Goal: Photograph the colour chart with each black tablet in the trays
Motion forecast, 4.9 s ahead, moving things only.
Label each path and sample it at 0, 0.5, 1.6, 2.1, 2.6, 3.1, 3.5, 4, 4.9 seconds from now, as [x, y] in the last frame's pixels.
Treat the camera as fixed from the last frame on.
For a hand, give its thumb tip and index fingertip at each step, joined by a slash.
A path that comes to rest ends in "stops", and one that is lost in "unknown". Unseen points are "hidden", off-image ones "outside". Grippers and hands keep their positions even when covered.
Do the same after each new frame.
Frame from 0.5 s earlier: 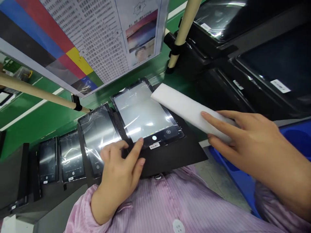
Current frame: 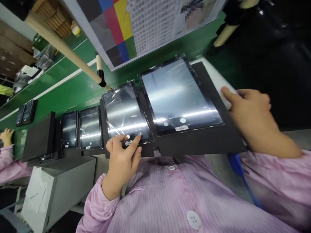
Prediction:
black tablet: [125, 115] [125, 119] [126, 123] [145, 82] [148, 79] [137, 114] [139, 136] [119, 124] [106, 135]
black tablet: [177, 97] [177, 97] [177, 97] [177, 97] [177, 97] [177, 97] [177, 97] [177, 97] [193, 107]
left hand: [136, 146]/[139, 137] [127, 143]/[111, 124] [102, 148]/[99, 132] [140, 145]/[108, 119] [159, 135]/[106, 122] [100, 138]/[100, 118] [105, 144]/[100, 126] [96, 128]/[98, 121] [168, 142]/[141, 112]

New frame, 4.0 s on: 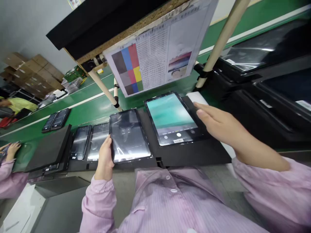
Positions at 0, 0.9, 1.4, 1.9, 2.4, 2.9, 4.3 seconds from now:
black tablet: [128, 136] [120, 139] stops
black tablet: [171, 119] [185, 123] [155, 101] [156, 100] [153, 111] [176, 122] [178, 132]
left hand: [110, 136]/[111, 132] [166, 140]/[148, 123] [163, 146]/[119, 123] [167, 143]/[122, 123] [123, 134]/[114, 120] [143, 135]/[135, 124] [128, 140]/[129, 134]
right hand: [196, 109]/[191, 103] [220, 116]/[219, 99] [201, 106]/[170, 109] [198, 106]/[171, 107] [205, 114]/[180, 99] unknown

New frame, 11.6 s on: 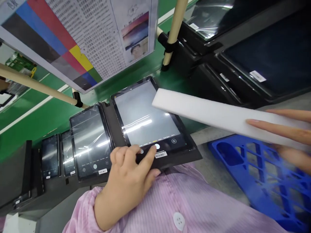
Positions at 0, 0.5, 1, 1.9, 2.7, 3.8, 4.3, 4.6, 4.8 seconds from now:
black tablet: [91, 142] [91, 142] [91, 142] [93, 151] [84, 118] [74, 145] [56, 190] [73, 168] [79, 159]
left hand: [150, 165]/[152, 148] [112, 176]/[116, 162] [105, 176]/[103, 163] [64, 163]/[72, 153] [99, 167]/[59, 148] [65, 165]/[58, 141] [68, 172]/[56, 156] [53, 175]/[52, 158] [60, 168]/[59, 154]

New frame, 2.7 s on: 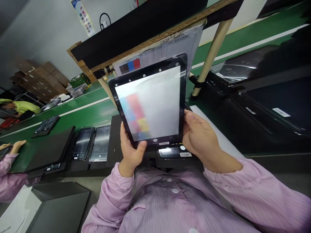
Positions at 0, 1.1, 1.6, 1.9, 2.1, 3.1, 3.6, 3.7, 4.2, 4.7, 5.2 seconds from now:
black tablet: [151, 105] [151, 111] [145, 122] [128, 135] [127, 135] [136, 137] [123, 139] stops
black tablet: [174, 152] [174, 152] [174, 152] [174, 152] [174, 152] [174, 152] [174, 152] [184, 127] [193, 105] [157, 108] [159, 107]
left hand: [144, 140]/[123, 121] [125, 131]/[120, 119] [123, 137]/[116, 127] [108, 139]/[106, 131] [108, 140]/[107, 133] [114, 141]/[112, 134] [134, 145]/[129, 134] [165, 153]/[157, 135] [157, 148]/[139, 128] [162, 149]/[124, 130] [167, 148]/[124, 129]
right hand: [186, 110]/[175, 110] [183, 114]/[172, 102] [168, 114]/[170, 84] [198, 103]/[192, 84] unknown

